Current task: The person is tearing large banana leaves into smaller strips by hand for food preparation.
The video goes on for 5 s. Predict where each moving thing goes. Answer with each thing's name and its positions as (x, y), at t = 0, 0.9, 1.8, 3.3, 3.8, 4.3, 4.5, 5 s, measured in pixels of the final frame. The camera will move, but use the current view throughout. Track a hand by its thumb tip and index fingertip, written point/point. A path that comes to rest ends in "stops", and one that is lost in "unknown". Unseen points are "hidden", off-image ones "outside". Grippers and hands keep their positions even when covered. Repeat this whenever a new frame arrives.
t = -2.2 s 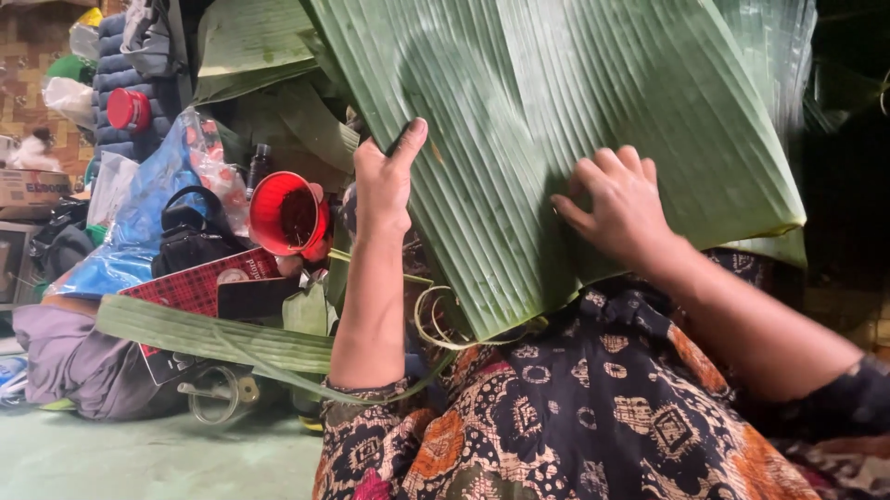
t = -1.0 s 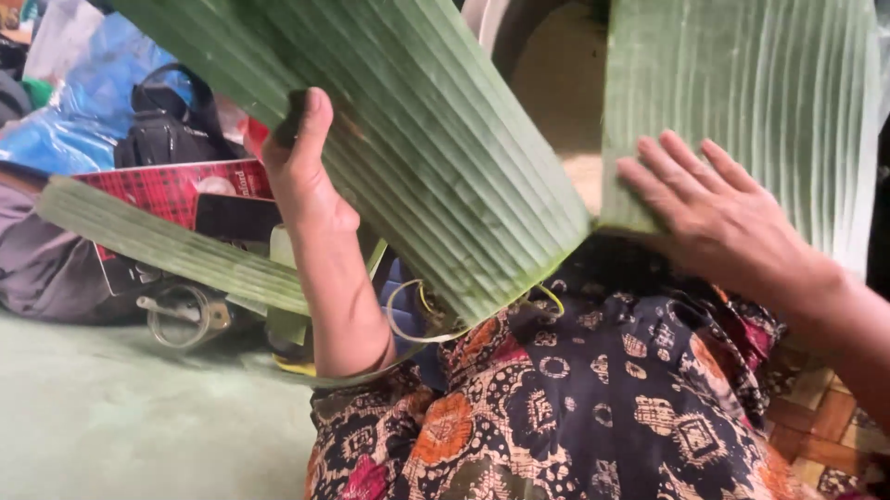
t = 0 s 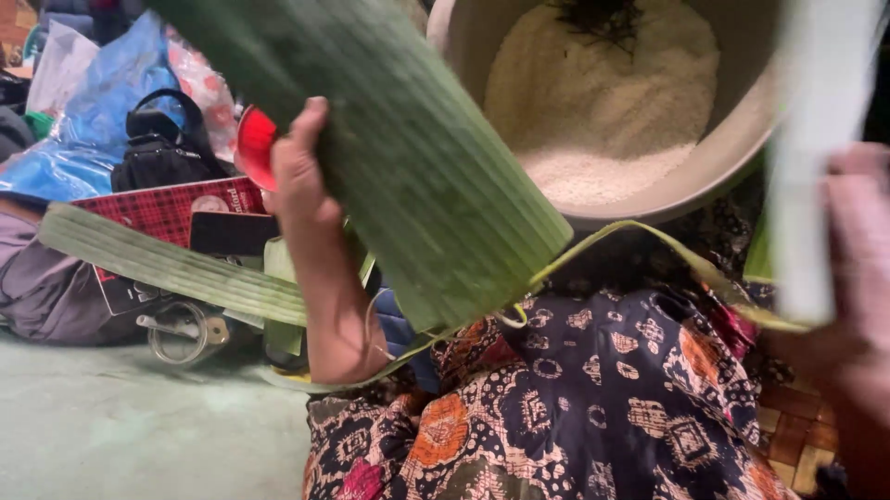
stack of banana leaves: (382, 139) (568, 108) (349, 63) (572, 108) (591, 123) (600, 103) (578, 101) (511, 63)
torn banana leaf section: (823, 153) hidden (743, 127) outside stops
left hand: (321, 99)/(337, 109) (479, 68)/(462, 52) (333, 53)/(279, 51) (525, 91)/(510, 75) (561, 80)/(504, 70) (587, 82)/(565, 71) (567, 82)/(555, 42) (508, 59)/(458, 70)
right hand: (799, 217)/(791, 170) (494, 280)/(499, 205) (639, 248)/(638, 194) (555, 297)/(569, 232) (685, 124)/(719, 83) (708, 128)/(779, 48) (764, 123)/(817, 60) (658, 271)/(740, 182)

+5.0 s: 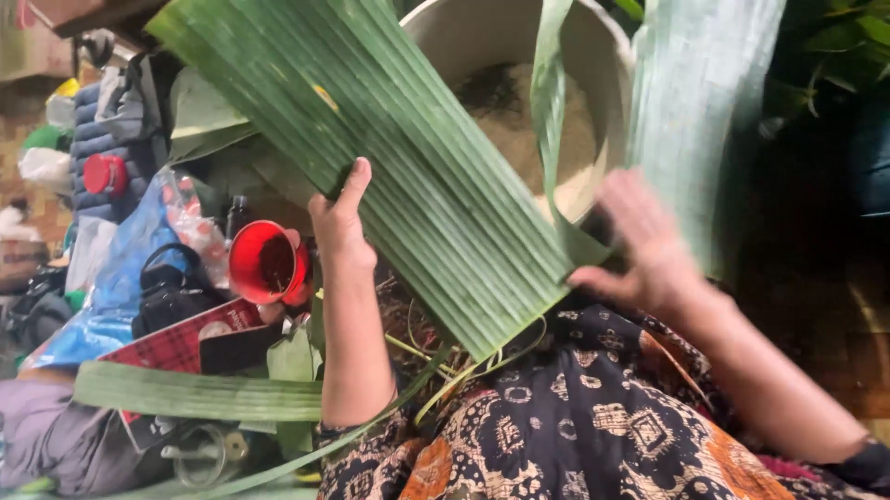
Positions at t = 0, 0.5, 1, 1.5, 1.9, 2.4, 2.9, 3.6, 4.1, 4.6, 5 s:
stack of banana leaves: (382, 153) (372, 130) (236, 183) (473, 147) (504, 156) (511, 167) (553, 154) (509, 158) (496, 159) (447, 159) (440, 147)
torn banana leaf section: (695, 125) (695, 125) hidden hidden hidden hidden hidden hidden hidden hidden (617, 140)
left hand: (370, 153)/(349, 168) (365, 151)/(333, 173) (136, 222)/(135, 189) (427, 148)/(431, 160) (447, 151)/(428, 139) (415, 154)/(429, 157) (482, 130)/(455, 149) (411, 174)/(402, 163) (416, 171)/(390, 165) (417, 163)/(371, 169) (416, 143)/(404, 139)
right hand: (572, 279)/(601, 186) (590, 243)/(563, 210) (858, 161)/(877, 141) (474, 247)/(451, 273) (478, 320)/(413, 274) (375, 121)/(368, 119) (236, 437)/(189, 466) (554, 197)/(577, 187) (541, 202)/(570, 195) (531, 188)/(558, 181) outside

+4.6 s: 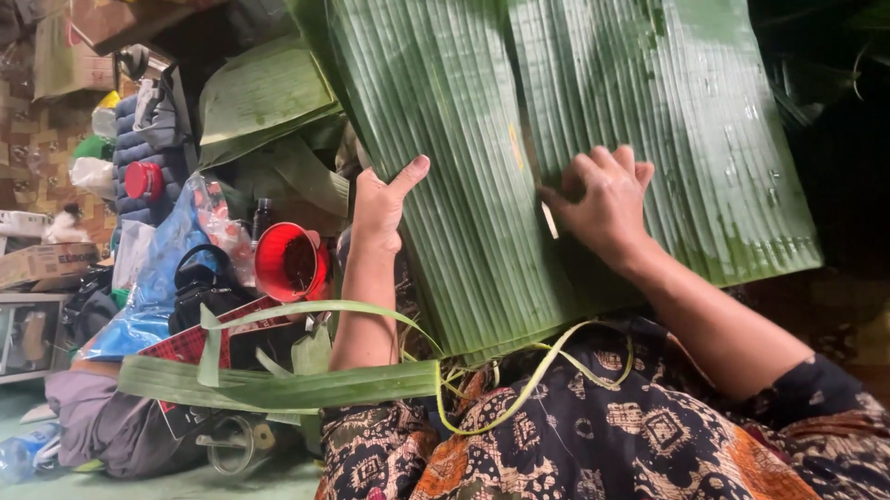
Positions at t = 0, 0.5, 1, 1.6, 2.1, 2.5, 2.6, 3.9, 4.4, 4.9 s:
stack of banana leaves: (459, 167) (450, 157) (351, 147) (385, 152) (537, 138) (523, 152) (524, 153) (429, 170) (213, 176) (472, 181)
torn banana leaf section: hidden (635, 142) (686, 104) hidden hidden hidden hidden (624, 106) (656, 86) hidden
left hand: (427, 174)/(385, 178) (425, 156)/(413, 151) (336, 140)/(314, 163) (356, 150)/(349, 139) (434, 162)/(424, 177) (426, 154)/(406, 170) (425, 175)/(415, 170) (375, 164)/(354, 158) (136, 217)/(158, 187) (420, 149)/(428, 158)
right hand: (545, 194)/(573, 187) outside (584, 257)/(577, 171) unknown

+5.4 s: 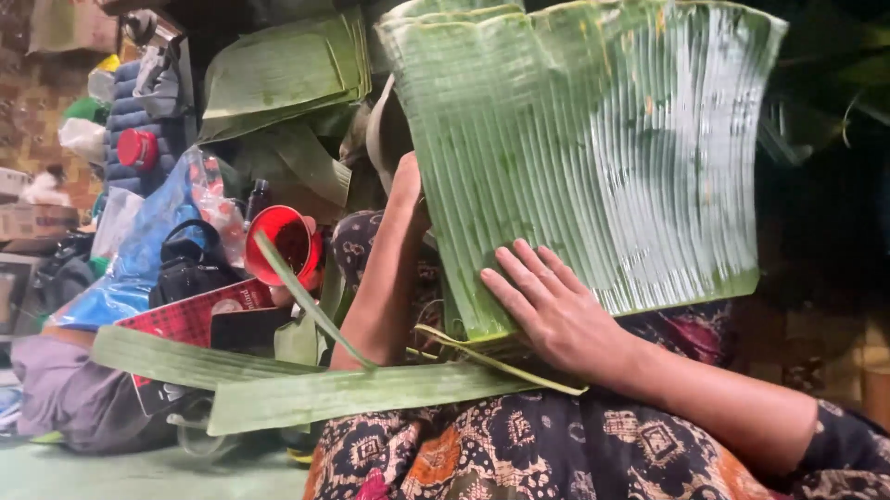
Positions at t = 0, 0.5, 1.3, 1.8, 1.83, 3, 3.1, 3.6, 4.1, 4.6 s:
stack of banana leaves: (549, 167) (546, 164) (517, 170) (496, 156) (481, 154) (262, 139) (340, 141) (529, 171) (526, 169) (509, 169)
torn banana leaf section: hidden hidden hidden hidden hidden (706, 143) (743, 186) (690, 167) (646, 152) (611, 139)
left hand: (436, 118)/(436, 146) (432, 125)/(436, 137) (434, 147)/(432, 144) (433, 157)/(423, 150) (431, 157)/(421, 148) (213, 154)/(229, 131) (285, 140)/(289, 130) (432, 128)/(438, 149) (458, 169)/(447, 171) (464, 166)/(432, 162)
right hand: (511, 327)/(486, 273) (521, 309)/(514, 277) (567, 216)/(586, 212) (569, 211)/(579, 204) (571, 210)/(579, 202) (734, 292)/(720, 275) (786, 261)/(770, 255) (513, 349)/(494, 315) (556, 279)/(564, 252) (578, 220)/(595, 202)

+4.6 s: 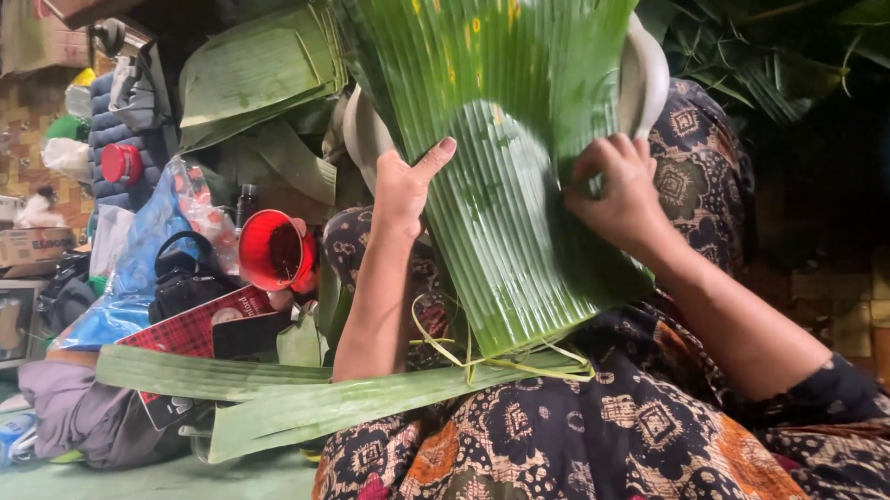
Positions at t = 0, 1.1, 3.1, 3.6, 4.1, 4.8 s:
stack of banana leaves: (494, 153) (469, 153) (309, 164) (319, 151) (228, 152) (141, 122)
torn banana leaf section: (598, 111) (692, 98) hidden hidden hidden hidden
left hand: (446, 154)/(414, 152) (431, 152)/(421, 153) (246, 191)/(275, 171) (265, 166)/(258, 172) (164, 209)/(161, 204) (62, 114)/(76, 94)
right hand: (570, 200)/(586, 179) (632, 51)/outside unknown

